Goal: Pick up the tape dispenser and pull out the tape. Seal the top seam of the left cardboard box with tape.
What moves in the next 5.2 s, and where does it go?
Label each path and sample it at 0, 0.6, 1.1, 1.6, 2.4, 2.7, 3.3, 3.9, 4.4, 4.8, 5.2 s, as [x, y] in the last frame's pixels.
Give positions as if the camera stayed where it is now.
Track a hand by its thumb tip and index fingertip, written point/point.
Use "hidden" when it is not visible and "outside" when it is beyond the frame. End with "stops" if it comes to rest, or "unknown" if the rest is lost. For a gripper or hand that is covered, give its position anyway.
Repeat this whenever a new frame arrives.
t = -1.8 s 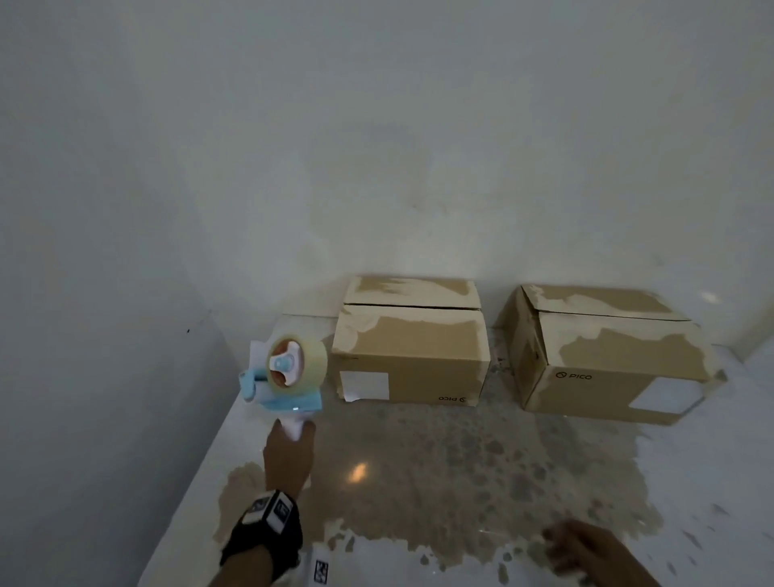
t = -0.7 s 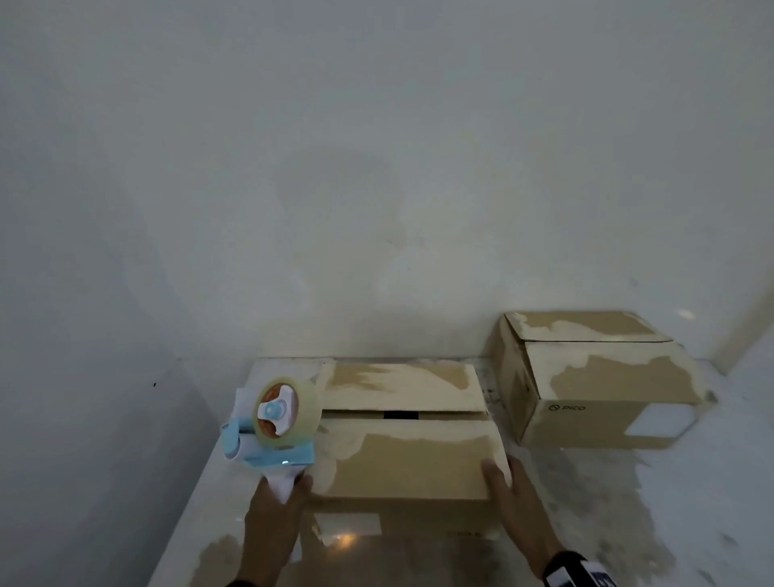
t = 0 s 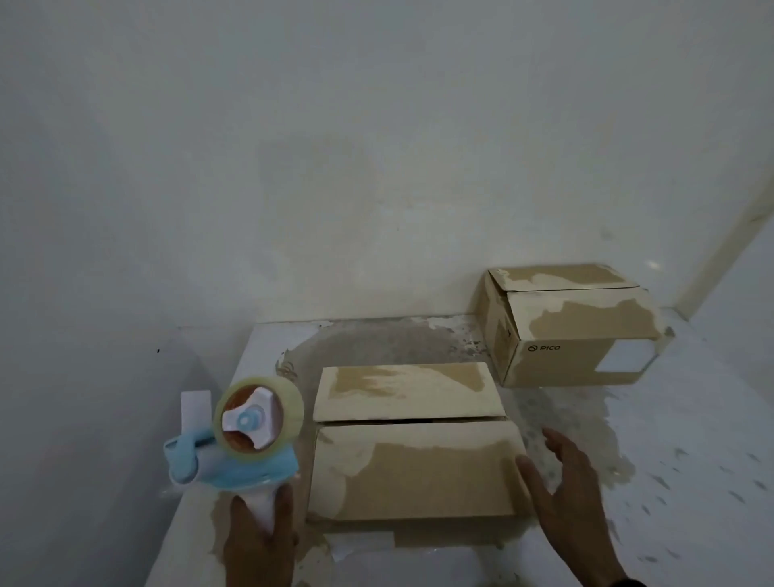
blue and white tape dispenser: [244, 448] [420, 389] [458, 405] [416, 409] [389, 395] [385, 401] [383, 402] [377, 404] [413, 403] [443, 399] [466, 398]
left hand: [280, 484]/[270, 497] [403, 441]/[411, 445] [387, 410]/[402, 430] [351, 430]/[358, 439] [296, 423]/[301, 429] [305, 428]/[315, 439] [315, 433]/[316, 448] [317, 421]/[326, 414] [323, 418]/[330, 419] [367, 429]/[349, 396] [385, 442]/[371, 408]
right hand: [518, 459]/[538, 436] [409, 428]/[393, 427] [458, 451]/[446, 445] [430, 456]/[443, 472] [420, 418]/[410, 404] [418, 419]/[414, 404] [417, 422]/[412, 405] [411, 425]/[410, 408] [454, 417]/[441, 404] [479, 416]/[474, 408] [506, 411]/[497, 404]

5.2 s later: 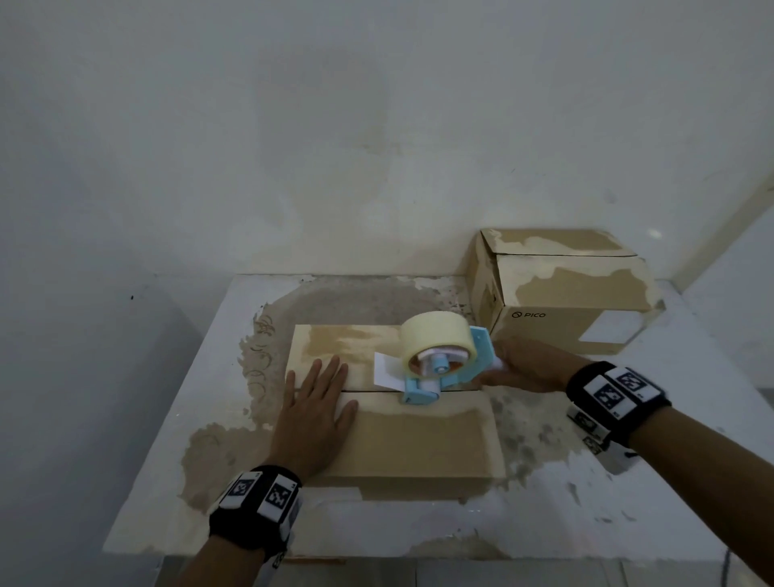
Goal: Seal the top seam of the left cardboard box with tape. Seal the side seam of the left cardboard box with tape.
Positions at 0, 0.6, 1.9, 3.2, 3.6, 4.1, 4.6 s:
blue and white tape dispenser: [439, 362] [461, 368] [530, 381] [559, 342] [548, 347] stops
left hand: [352, 402]/[342, 367] [408, 408]/[398, 375] [452, 408]/[441, 369] [500, 332]/[506, 344] [490, 335]/[493, 344] [488, 335]/[490, 338] [483, 319]/[480, 331]
right hand: [478, 378]/[470, 370] [500, 389]/[495, 377] [561, 402]/[563, 392] [538, 378]/[539, 421] [531, 385]/[532, 429] [531, 381]/[535, 425] [531, 385]/[528, 429]

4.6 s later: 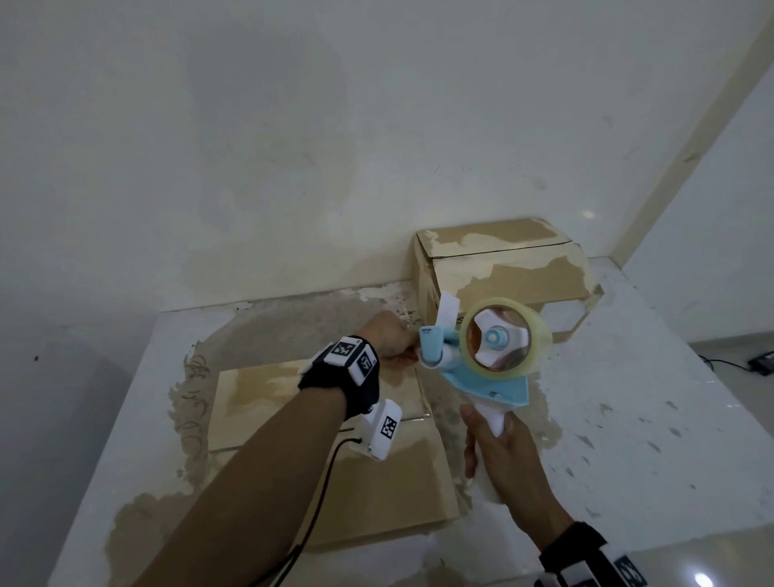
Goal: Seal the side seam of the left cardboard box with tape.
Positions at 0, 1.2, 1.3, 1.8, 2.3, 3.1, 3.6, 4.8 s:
blue and white tape dispenser: [486, 366] [464, 365] [463, 365] [462, 364] [485, 422] [511, 475] [545, 582] outside
left hand: [420, 336]/[416, 351] [397, 343]/[391, 328] [406, 337]/[409, 335] [402, 346]/[404, 354] [401, 338]/[415, 355] [405, 342]/[413, 363] [403, 343]/[414, 363] [446, 466]/[440, 457]
right hand: [470, 409]/[472, 456] [441, 399]/[441, 419] [441, 397]/[440, 418] [445, 399]/[443, 423] [457, 460]/[455, 485] [491, 535]/[495, 586] outside outside

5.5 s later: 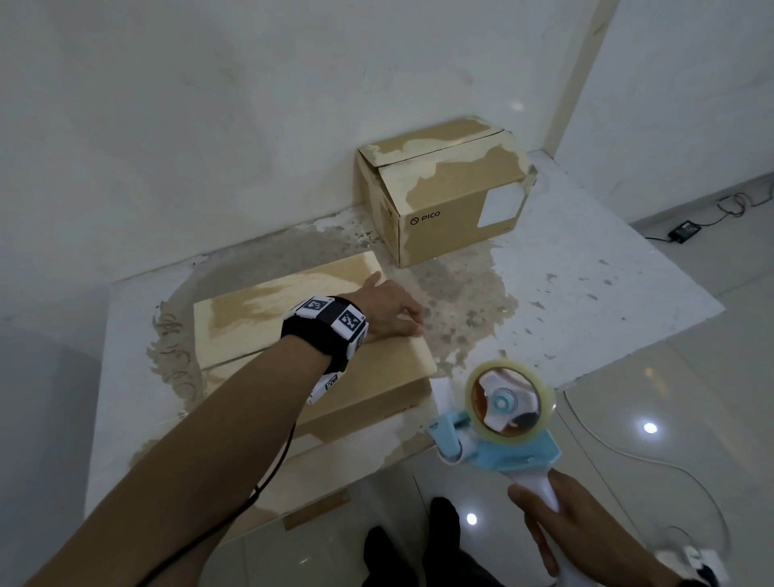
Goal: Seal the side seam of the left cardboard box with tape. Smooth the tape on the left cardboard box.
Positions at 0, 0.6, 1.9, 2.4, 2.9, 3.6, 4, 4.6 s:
blue and white tape dispenser: [498, 431] [545, 366] [417, 269] [246, 322] [159, 364] [106, 386] [115, 390] [129, 374]
left hand: [423, 330]/[417, 330] [440, 388]/[437, 392] [403, 348]/[410, 329] [257, 352]/[273, 343] [192, 384]/[193, 380] [123, 398]/[151, 391] [131, 387]/[166, 379] [140, 372]/[176, 364]
right hand: [514, 487]/[539, 532] [540, 413]/[555, 465] [441, 327]/[442, 335] [311, 281]/[310, 326] [219, 305]/[231, 324] [163, 330]/[179, 330] [173, 319]/[190, 321] [190, 308]/[203, 305]

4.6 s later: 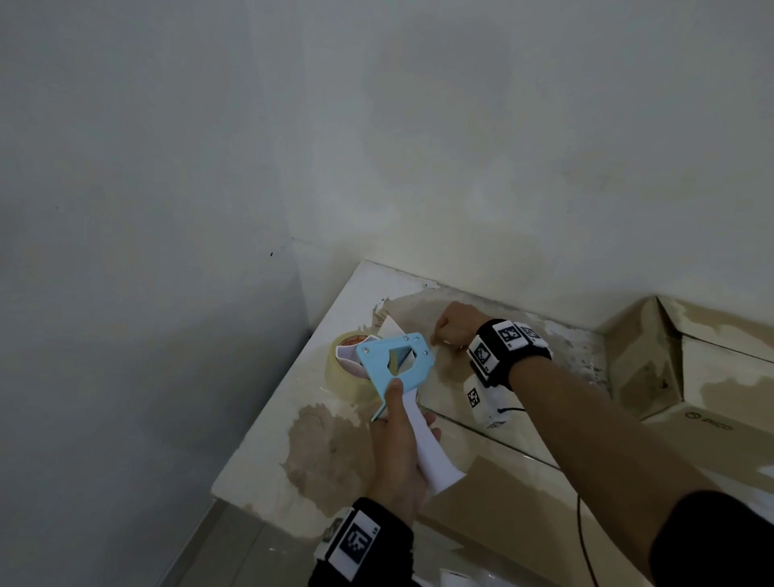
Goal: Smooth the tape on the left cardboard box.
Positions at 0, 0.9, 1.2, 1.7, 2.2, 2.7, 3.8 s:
blue and white tape dispenser: [386, 374] [388, 379] [386, 380] [363, 440] [299, 576] [329, 566] [315, 453]
left hand: [399, 383]/[416, 391] [401, 389]/[419, 404] [396, 386]/[413, 393] [366, 459]/[379, 460] outside outside [313, 476]/[347, 460]
right hand: [435, 341]/[443, 343] [451, 334]/[447, 339] [449, 347]/[435, 356] [449, 348]/[435, 356] [448, 349]/[433, 358] [448, 350]/[433, 360] [420, 431]/[406, 437]

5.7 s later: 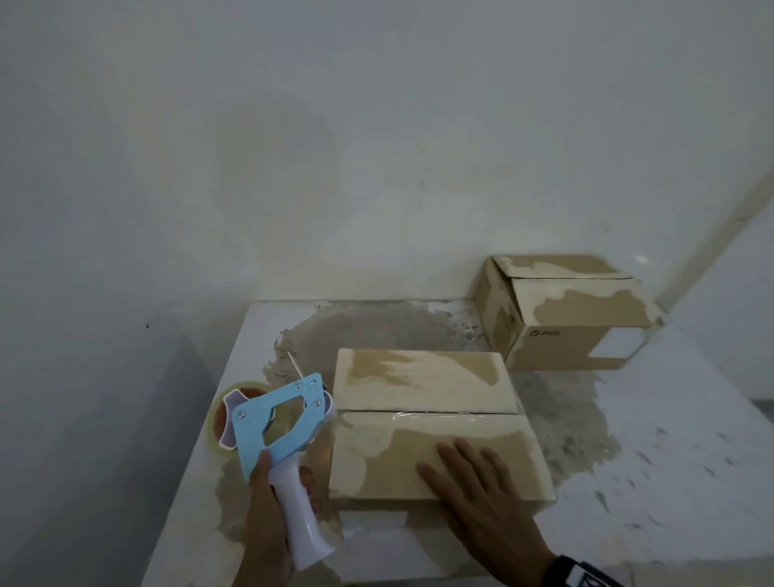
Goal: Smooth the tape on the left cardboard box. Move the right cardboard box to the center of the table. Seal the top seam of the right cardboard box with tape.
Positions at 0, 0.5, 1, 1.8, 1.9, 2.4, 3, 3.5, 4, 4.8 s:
blue and white tape dispenser: [276, 431] hidden hidden [532, 276] [536, 288] [551, 380] [631, 396] [769, 359] outside outside
cardboard box with small white label: [433, 433] [413, 383] [400, 349] stops
PICO cardboard box with large white label: [565, 312] [565, 312] [565, 312] [572, 315] [581, 328] [639, 406] [700, 430] outside stops

